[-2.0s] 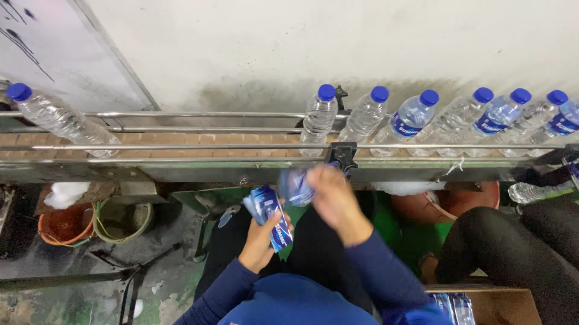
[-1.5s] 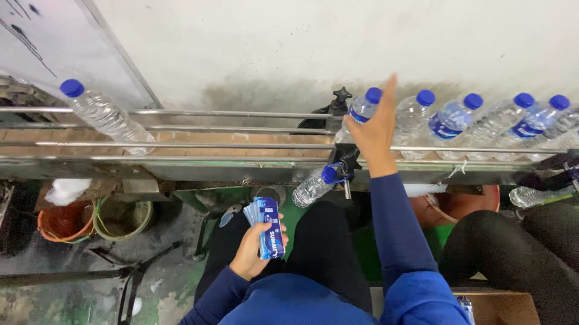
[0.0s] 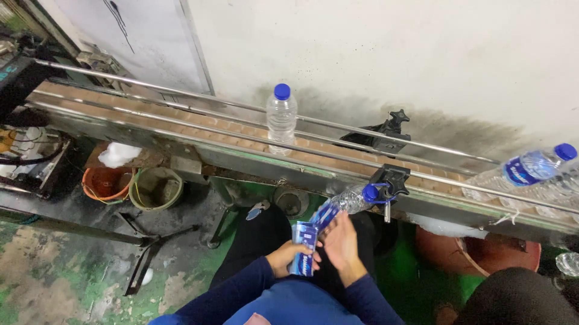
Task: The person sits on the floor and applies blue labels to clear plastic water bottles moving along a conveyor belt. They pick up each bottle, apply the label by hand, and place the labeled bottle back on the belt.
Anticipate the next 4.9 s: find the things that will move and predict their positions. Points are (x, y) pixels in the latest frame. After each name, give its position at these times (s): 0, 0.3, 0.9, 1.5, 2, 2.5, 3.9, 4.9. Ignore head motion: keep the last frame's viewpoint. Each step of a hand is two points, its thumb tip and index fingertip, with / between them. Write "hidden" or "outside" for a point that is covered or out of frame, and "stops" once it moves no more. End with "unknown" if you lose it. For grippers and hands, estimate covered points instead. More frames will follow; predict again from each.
stack of blue labels: (303, 247) (293, 246) stops
blue label sleeve: (324, 215) (308, 244) (299, 245) (303, 245) (303, 246) (303, 244) (305, 246) (313, 229)
left hand: (312, 255)/(319, 249) (303, 248)/(303, 250) (302, 246)/(305, 249) (303, 246)/(305, 248) (304, 246)/(304, 244) (301, 246)/(301, 241) (302, 243)/(303, 237) (303, 241)/(302, 241)
right hand: (342, 213)/(326, 209) (311, 238)/(306, 235) (302, 247)/(304, 237) (302, 248)/(306, 236) (301, 251)/(302, 237) (302, 250)/(306, 235) (307, 246)/(309, 234) (318, 226)/(318, 227)

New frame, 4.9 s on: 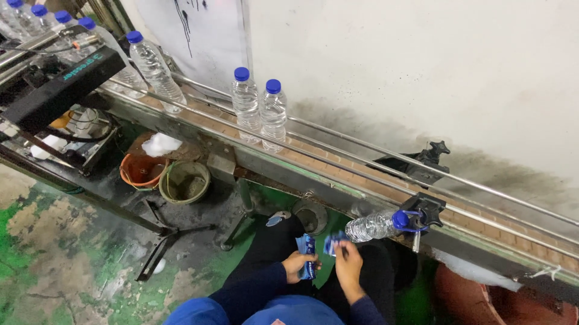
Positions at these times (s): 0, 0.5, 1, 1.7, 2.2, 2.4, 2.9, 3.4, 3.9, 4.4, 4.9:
stack of blue labels: (307, 255) (308, 255) (309, 259) (293, 231) (302, 238) (297, 245) (293, 232) (286, 222) (290, 227) (293, 237) (296, 228)
blue label sleeve: (335, 244) (350, 108) (375, 136) (456, 150) (456, 150) (456, 150) (456, 150) (456, 150) (456, 150) (456, 150) hidden
blue label sleeve: hidden hidden hidden (329, 223) (345, 84) (321, 79) (344, 122) outside stops
blue label sleeve: hidden hidden hidden hidden hidden hidden hidden (310, 229) (312, 136) (325, 106) (368, 145)
left hand: (318, 256)/(318, 256) (313, 255)/(320, 257) (315, 263)/(318, 257) (306, 233)/(302, 221) (307, 241)/(318, 235) (305, 251)/(308, 243) (305, 238)/(299, 226) (302, 228)/(299, 214) (297, 222)/(305, 222) (299, 241)/(309, 241) (309, 231)/(303, 219)
right hand: (336, 244)/(336, 245) (325, 108)/(325, 106) (327, 138)/(370, 98) (308, 241)/(313, 230) (289, 95)/(289, 103) (278, 90)/(288, 80) (304, 137)/(348, 97) (314, 222)/(310, 213) (313, 131)/(319, 155) (311, 109)/(333, 82) (329, 163)/(370, 134)

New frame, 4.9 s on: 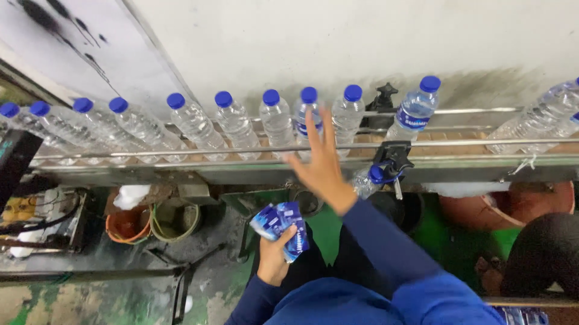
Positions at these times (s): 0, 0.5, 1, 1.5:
stack of blue labels: (281, 227) (285, 224) (292, 231) (267, 221)
blue label sleeve: hidden (279, 151) (301, 124) (343, 122)
left hand: (294, 226)/(286, 216) (284, 220)/(298, 213) (300, 231)/(294, 220) (285, 221)/(280, 214)
right hand: (281, 157)/(305, 114) (279, 149)/(284, 159) (288, 125)/(317, 74) (295, 224)/(304, 225)

